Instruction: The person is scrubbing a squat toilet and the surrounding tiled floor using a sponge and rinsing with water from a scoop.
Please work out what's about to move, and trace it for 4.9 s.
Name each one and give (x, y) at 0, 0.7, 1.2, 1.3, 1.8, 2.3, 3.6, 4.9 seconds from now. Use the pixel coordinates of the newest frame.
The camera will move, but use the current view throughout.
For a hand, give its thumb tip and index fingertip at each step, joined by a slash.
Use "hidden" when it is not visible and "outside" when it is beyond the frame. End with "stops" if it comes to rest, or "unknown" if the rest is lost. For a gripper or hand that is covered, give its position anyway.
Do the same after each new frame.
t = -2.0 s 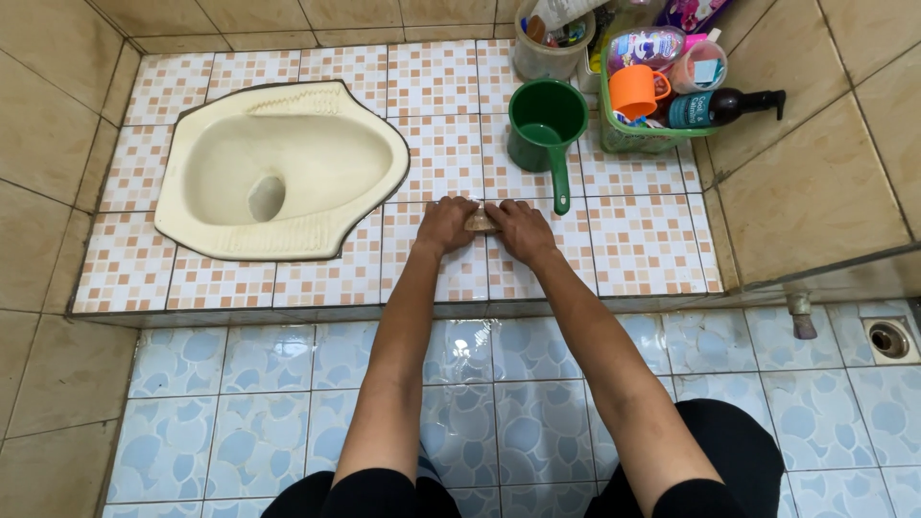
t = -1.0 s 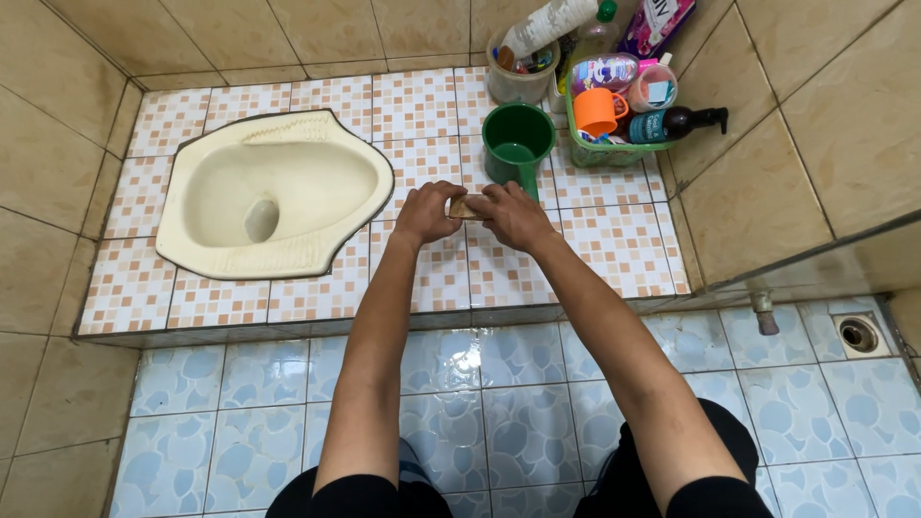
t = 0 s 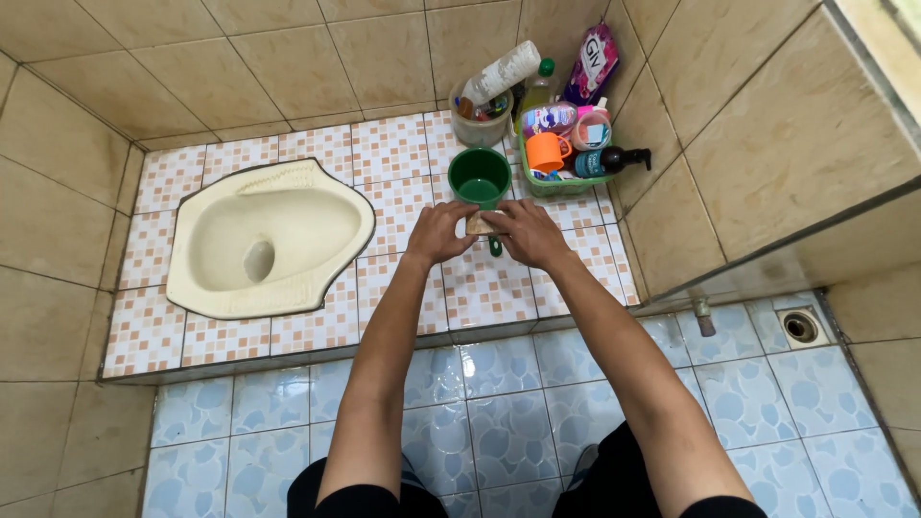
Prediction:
tan scrubbing sponge: (481, 223) (578, 114) (740, 27) (777, 11) (911, 10) outside outside outside
left hand: (474, 238)/(478, 208) (553, 141)/(567, 88) (701, 59)/outside (734, 49)/outside (841, 71)/(860, 15) (882, 54)/outside (845, 68)/(869, 33) (837, 26)/(820, 8)
right hand: (500, 239)/(484, 217) (600, 145)/(579, 111) (768, 58)/(745, 21) (804, 46)/(779, 3) (902, 64)/(903, 20) outside outside/(906, 11) (903, 16)/outside

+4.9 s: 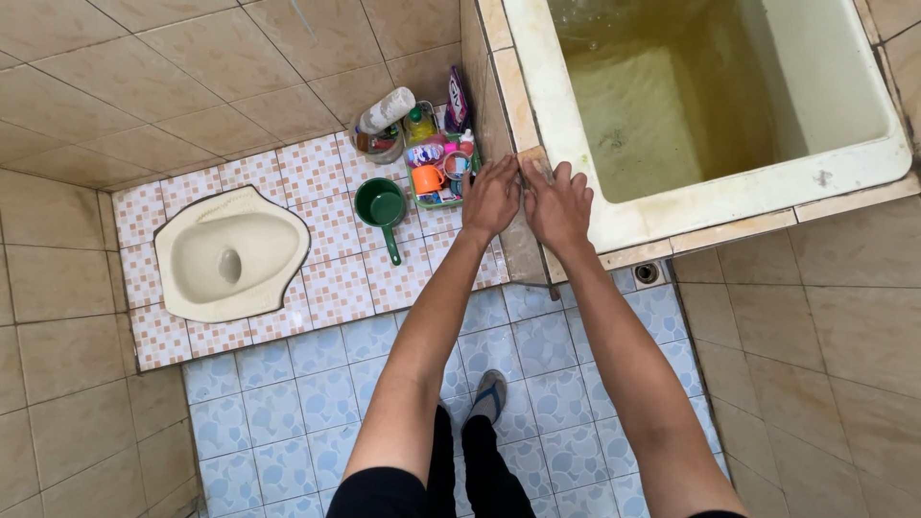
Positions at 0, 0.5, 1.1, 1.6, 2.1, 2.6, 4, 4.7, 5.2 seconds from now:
tan scrubbing sponge: (535, 167) (529, 161) (531, 147) (527, 148) (526, 146) (524, 125) (513, 61) (510, 46) (501, 12)
left hand: (516, 181)/(517, 159) (509, 183)/(516, 165) (508, 183)/(517, 162) (505, 187)/(515, 172) (503, 184)/(514, 171) (492, 162)/(495, 134) (491, 77)/(492, 52) (493, 73)/(489, 38) (478, 37)/(479, 8)
right hand: (528, 196)/(528, 167) (522, 190)/(522, 161) (517, 172)/(523, 145) (517, 176)/(520, 146) (515, 171)/(518, 141) (515, 152)/(517, 123) (503, 86)/(506, 58) (500, 72)/(503, 44) (491, 40)/(493, 8)

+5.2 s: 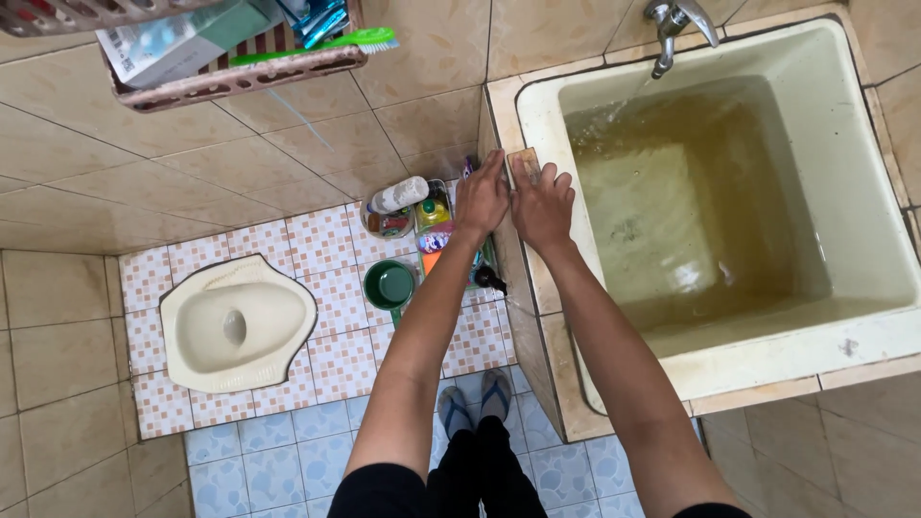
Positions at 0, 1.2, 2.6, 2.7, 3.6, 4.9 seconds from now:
tan scrubbing sponge: (525, 167) (508, 109) (512, 146) (509, 120) (510, 156) (505, 92)
left hand: (500, 179)/(502, 149) (482, 149)/(494, 120) (484, 172)/(488, 131) (486, 172)/(489, 131) (486, 175)/(487, 132) (488, 166)/(496, 124)
right hand: (514, 194)/(517, 162) (499, 140)/(507, 112) (504, 176)/(511, 149) (500, 149)/(507, 123) (505, 190)/(510, 162) (496, 121)/(504, 90)

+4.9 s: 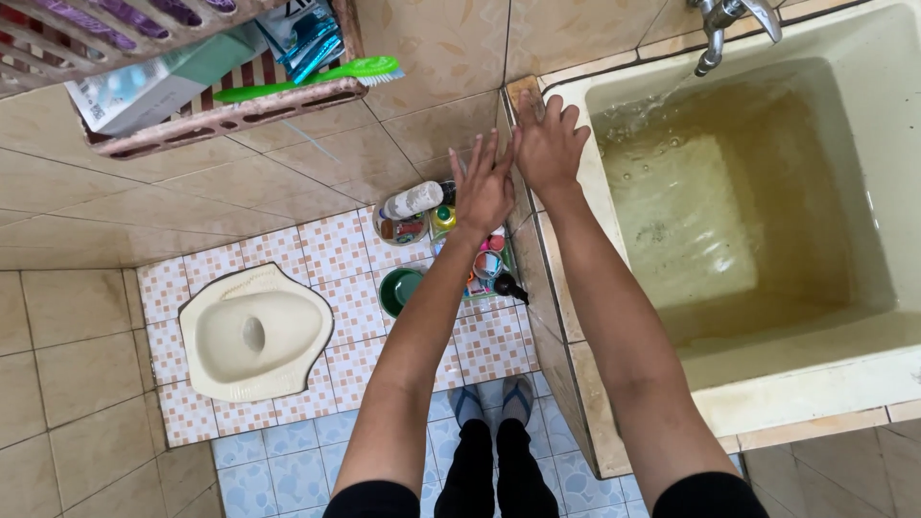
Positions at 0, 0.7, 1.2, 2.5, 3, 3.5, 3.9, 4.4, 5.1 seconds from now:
tan scrubbing sponge: (525, 98) (525, 113) (525, 123) (546, 149) (556, 133) (559, 119) (565, 139) (569, 127) (564, 129)
left hand: (507, 179)/(516, 133) (499, 178)/(515, 147) (499, 175)/(509, 141) (534, 176)/(515, 135) stops
right hand: (515, 130)/(524, 95) (518, 151)/(523, 115) (517, 162)/(525, 125) (544, 188)/(545, 153) (549, 168)/(554, 133) (551, 154)/(558, 119) (559, 176)/(565, 142) (561, 164)/(567, 127) (556, 168)/(564, 129)

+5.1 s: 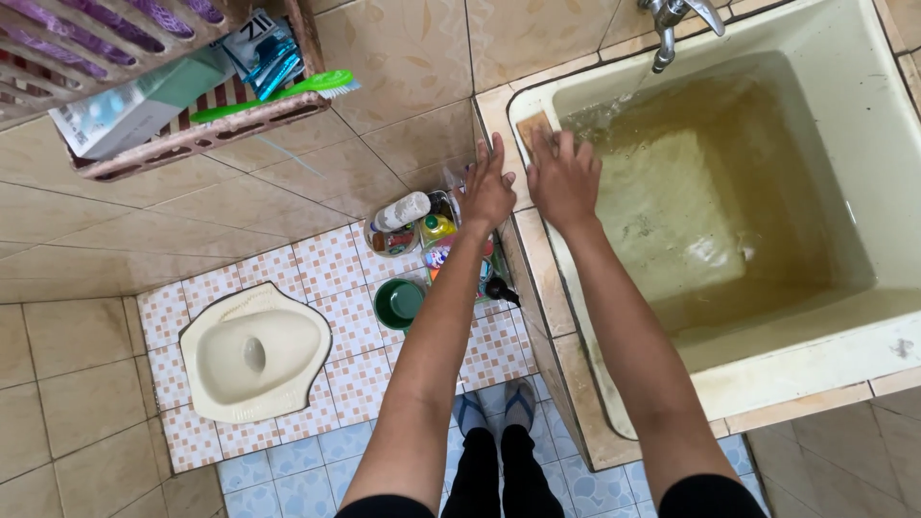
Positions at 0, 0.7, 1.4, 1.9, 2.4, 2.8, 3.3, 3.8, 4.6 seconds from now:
tan scrubbing sponge: (535, 132) (538, 127) (535, 84) (520, 104) (519, 131) (526, 115) (521, 136) stops
right hand: (531, 170)/(535, 133) (543, 162)/(542, 130) (533, 119)/(537, 87) (520, 142)/(523, 111) (521, 162)/(518, 132) (523, 150)/(525, 117) (522, 173)/(519, 142) stops

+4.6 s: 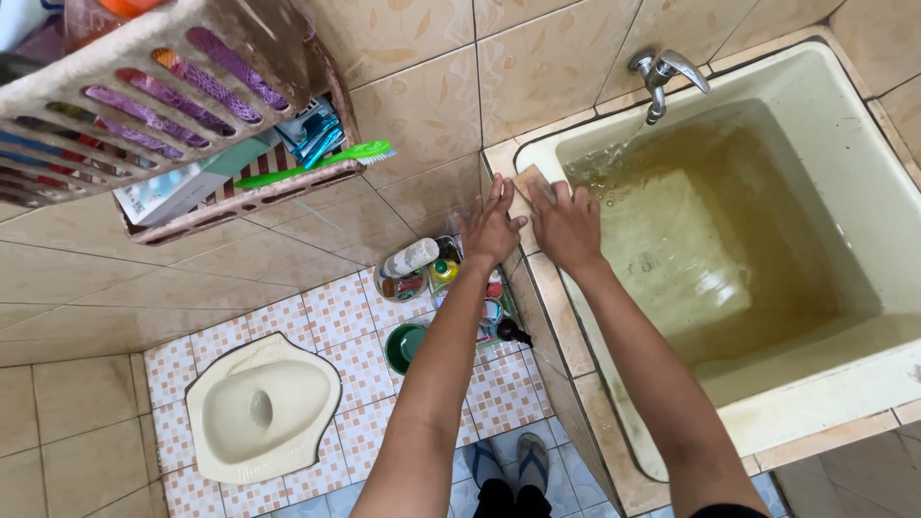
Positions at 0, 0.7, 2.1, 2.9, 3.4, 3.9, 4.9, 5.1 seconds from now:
tan scrubbing sponge: (531, 184) (532, 152) (529, 192) (526, 168) (520, 176) (525, 187) (522, 207) (527, 253)
left hand: (528, 217)/(509, 181) (529, 216)/(508, 179) (526, 215)/(507, 179) (505, 211)/(508, 179) (506, 208)/(508, 179) (506, 206)/(506, 175) (502, 218)/(511, 185) (496, 227)/(510, 190)
right hand: (534, 218)/(530, 189) (532, 181)/(529, 153) (529, 211)/(537, 200) (520, 187)/(528, 178) (515, 192)/(522, 184) (523, 206)/(530, 193) (518, 227)/(528, 217) (526, 275)/(529, 261)

